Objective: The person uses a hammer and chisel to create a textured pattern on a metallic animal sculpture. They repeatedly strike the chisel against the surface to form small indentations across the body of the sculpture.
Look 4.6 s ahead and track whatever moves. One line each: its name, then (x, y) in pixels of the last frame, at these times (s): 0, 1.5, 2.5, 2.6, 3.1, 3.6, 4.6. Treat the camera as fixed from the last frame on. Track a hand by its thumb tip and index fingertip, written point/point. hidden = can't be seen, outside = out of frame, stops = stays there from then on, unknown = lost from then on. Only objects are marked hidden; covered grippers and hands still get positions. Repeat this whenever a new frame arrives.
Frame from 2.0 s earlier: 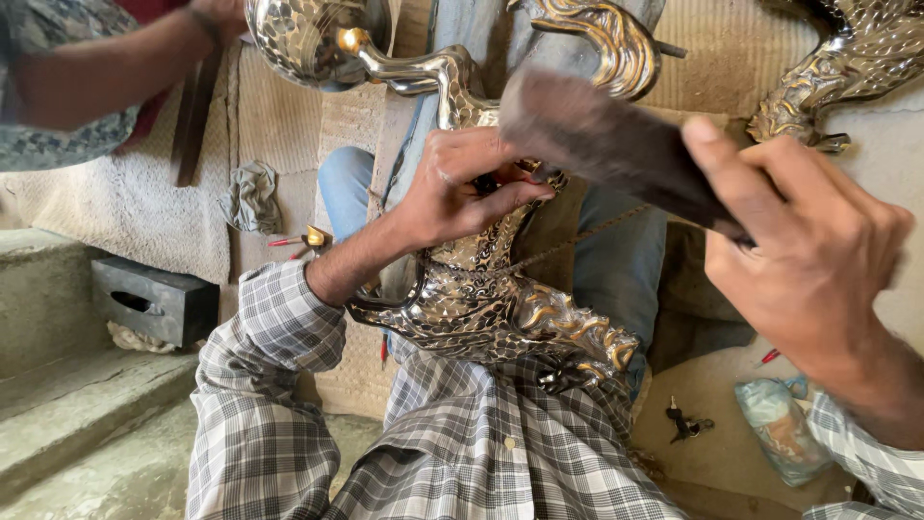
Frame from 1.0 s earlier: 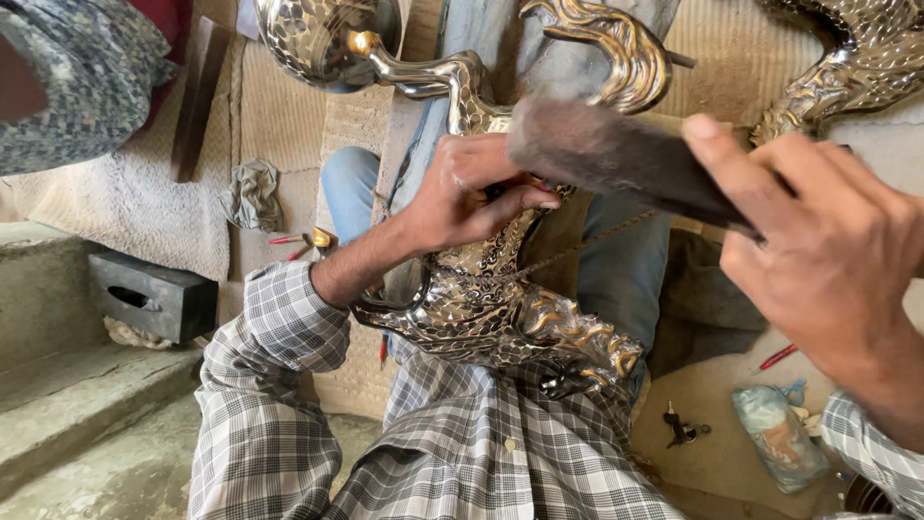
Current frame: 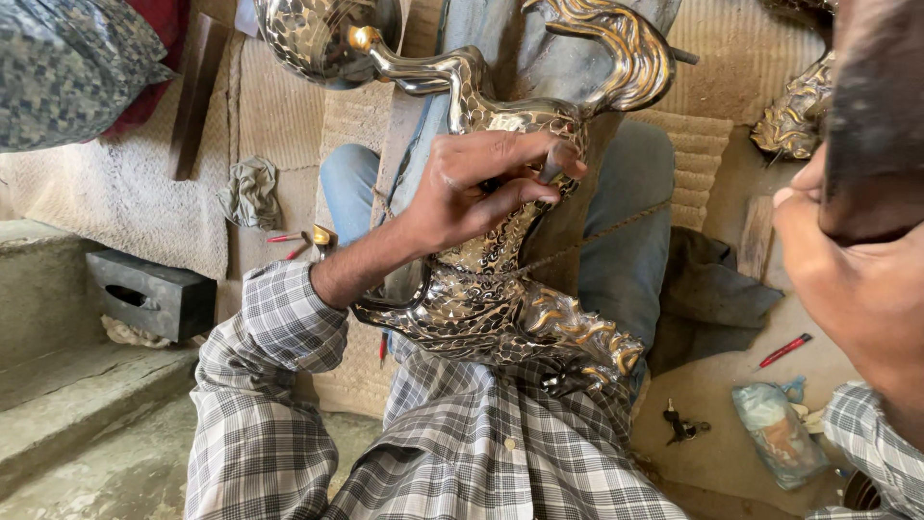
dark wooden mallet bar: (881, 123) (787, 392) (792, 396) (688, 316) (679, 288) (764, 330) (757, 344)
small metal chisel with red band: (554, 163) (618, 266) (623, 265) (621, 265) (617, 262) (619, 273) (643, 214)
left hand: (550, 193)/(570, 150) (590, 260)/(637, 270) (593, 270)/(642, 270) (591, 271)/(640, 270) (593, 270)/(644, 269) (591, 277)/(639, 276) (602, 232)/(653, 198)
right hand: (790, 205)/(798, 216) (688, 308)/(746, 319) (697, 279)/(747, 301) (679, 273)/(720, 287) (680, 256)/(715, 262) (678, 258)/(709, 268) (657, 289)/(703, 291)

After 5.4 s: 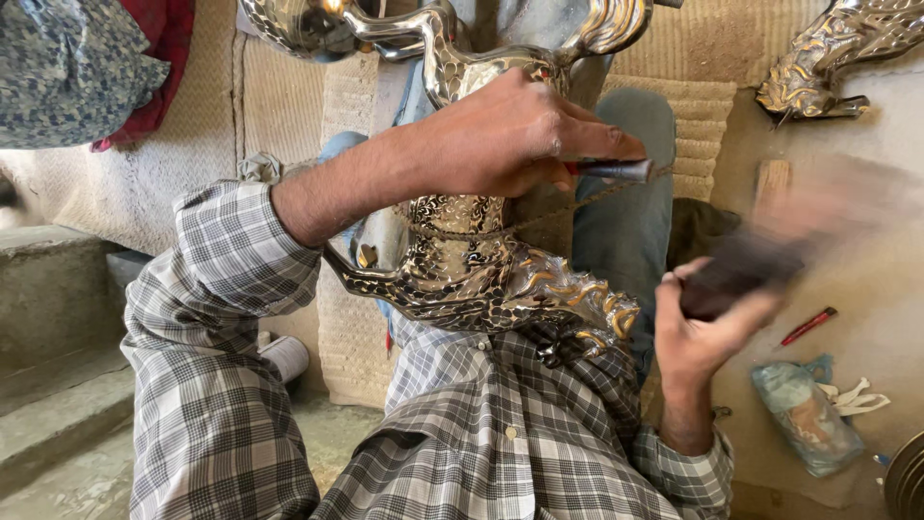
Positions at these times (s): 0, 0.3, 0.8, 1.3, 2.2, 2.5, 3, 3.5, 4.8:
dark wooden mallet bar: (780, 243) (694, 215) (733, 220) (733, 219) (724, 205) (714, 206) (763, 218) (686, 180) (766, 165)
small metal chisel with red band: (612, 170) (609, 173) (609, 174) (613, 177) (618, 165) (618, 142) (604, 134) (601, 139) (611, 137)
left hand: (566, 198)/(641, 148) (570, 199)/(648, 157) (571, 197)/(649, 159) (570, 198)/(648, 159) (572, 184)/(649, 142) (587, 147)/(641, 113) (565, 158)/(619, 102) (561, 168)/(615, 106) (569, 156)/(616, 115)
right hand: (667, 277)/(781, 272) (655, 274)/(739, 218) (672, 272)/(757, 223) (673, 270)/(771, 216) (675, 264)/(760, 222) (658, 270)/(743, 219) (672, 260)/(774, 236) (691, 255)/(757, 204) (704, 229)/(776, 154)

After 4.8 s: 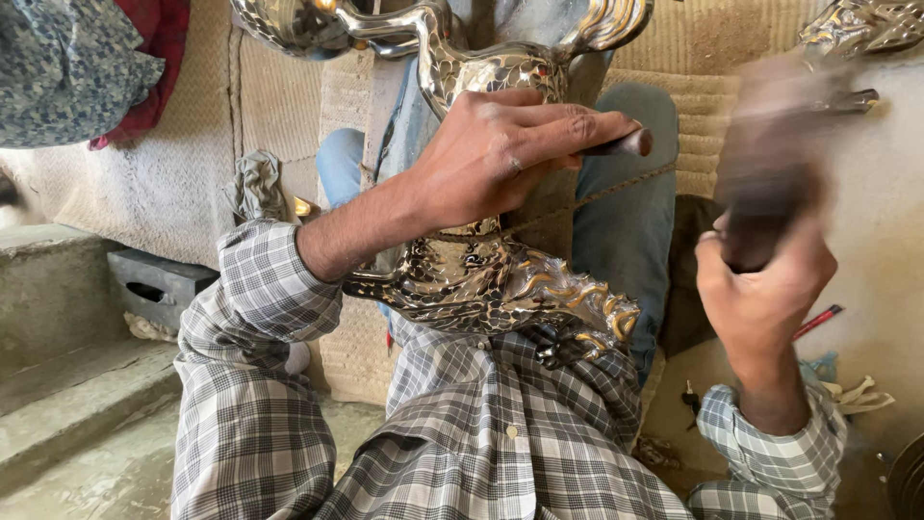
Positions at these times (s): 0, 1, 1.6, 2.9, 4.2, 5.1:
dark wooden mallet bar: (772, 170) (772, 189) (738, 151) (680, 128) (659, 128) (825, 254)
small metal chisel with red band: (615, 144) (553, 112) (545, 132) (543, 137) (536, 139) (535, 380)
left hand: (572, 162)/(621, 124) (541, 124)/(564, 105) (540, 152)/(535, 114) (545, 155)/(544, 117) (551, 150)/(542, 126) (507, 425)/(557, 435)
right hand: (709, 233)/(784, 161) (694, 241)/(797, 190) (728, 219)/(841, 174) (775, 170)/(790, 72) (762, 174)/(778, 58) (675, 238)/(781, 221)

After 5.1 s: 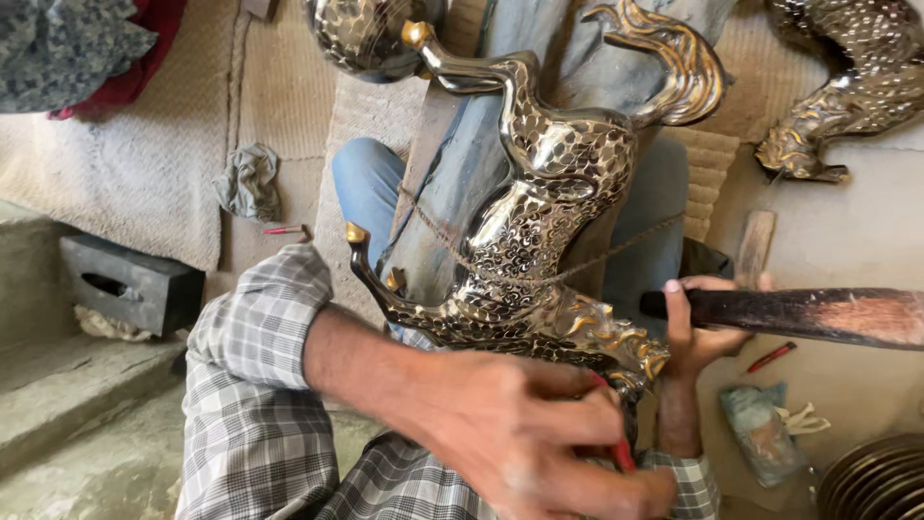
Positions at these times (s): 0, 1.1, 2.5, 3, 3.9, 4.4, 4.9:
dark wooden mallet bar: (801, 313) outside (550, 9) (529, 68) (550, 55) (546, 32) outside
small metal chisel with red band: (616, 433) (483, 125) (481, 141) (498, 162) (481, 138) (482, 134) (491, 129)
left hand: (585, 473)/(649, 489) (508, 147)/(478, 100) (497, 154)/(477, 125) (515, 173)/(491, 140) (498, 154)/(480, 115) (497, 153)/(480, 111) (509, 149)/(492, 112)
right hand: (674, 284)/(765, 280) (680, 87)/outside (673, 14)/outside (667, 44)/outside (676, 60)/outside (681, 63)/(554, 7) (651, 8)/outside

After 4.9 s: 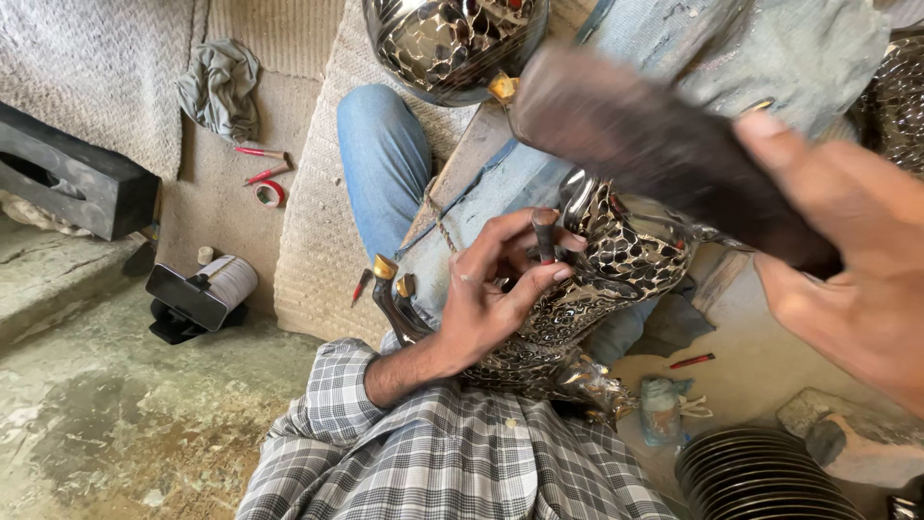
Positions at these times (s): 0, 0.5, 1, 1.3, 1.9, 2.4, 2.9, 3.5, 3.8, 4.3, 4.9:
dark wooden mallet bar: (676, 156) (656, 189) (767, 111) (666, 141) (673, 123) (637, 200) (645, 190) (816, 295) (830, 403) (724, 301) (767, 278)
small metal chisel with red band: (546, 237) (563, 239) (545, 225) (546, 226) (551, 225) (554, 235) (549, 230) (627, 269) (638, 284) (637, 294) (640, 282)
left hand: (558, 270)/(551, 216) (569, 273)/(569, 216) (562, 259)/(547, 199) (562, 257)/(551, 201) (563, 258)/(554, 200) (566, 258)/(560, 202) (560, 261)/(561, 207) (602, 300)/(648, 241) (607, 305)/(659, 266) (604, 317)/(661, 276) (609, 305)/(662, 261)
right hand: (760, 248)/(748, 127) (762, 264)/(710, 149) (760, 235)/(818, 69) (754, 256)/(689, 145) (761, 248)/(702, 124) (768, 251)/(695, 138) (758, 278)/(703, 165) (711, 354)/(810, 298) (772, 379)/(798, 377) (721, 357)/(797, 292) (737, 353)/(791, 305)

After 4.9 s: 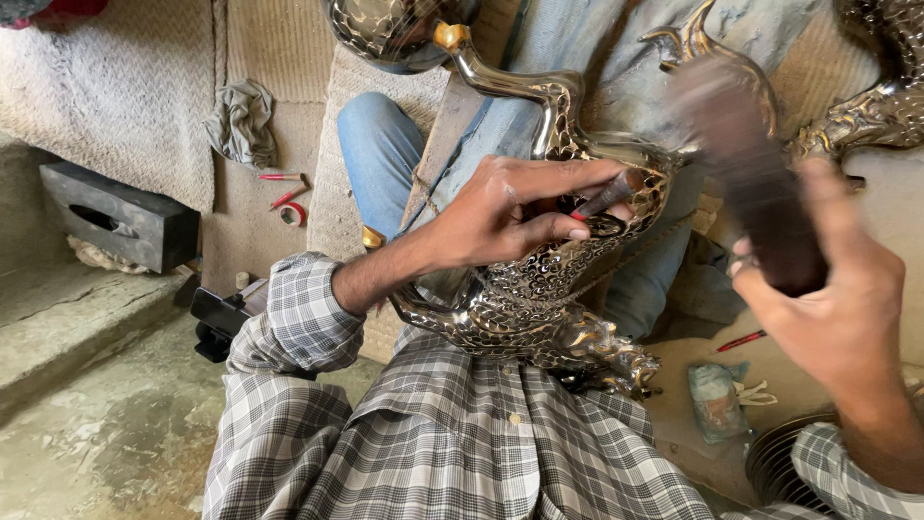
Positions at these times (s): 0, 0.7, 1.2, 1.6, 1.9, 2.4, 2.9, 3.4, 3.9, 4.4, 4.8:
dark wooden mallet bar: (751, 173) (840, 146) (712, 196) (717, 195) (766, 167) (816, 171) (876, 226) (731, 179) (868, 250) (715, 190) (729, 196)
left hand: (583, 232)/(620, 165) (584, 224)/(620, 161) (585, 232)/(626, 167) (583, 229)/(624, 164) (583, 226)/(607, 152) (583, 219)/(620, 153) (582, 224)/(627, 161) (584, 218)/(624, 151) (586, 226)/(632, 165) stops
right hand: (739, 267)/(783, 195) (747, 242)/(808, 157) (745, 256)/(813, 161) (742, 262)/(791, 163) (766, 239)/(840, 154) (780, 244)/(878, 174) (775, 249)/(905, 153) (759, 255)/(801, 162) (780, 259)/(816, 262) (739, 253)/(821, 150) (752, 257)/(825, 153)

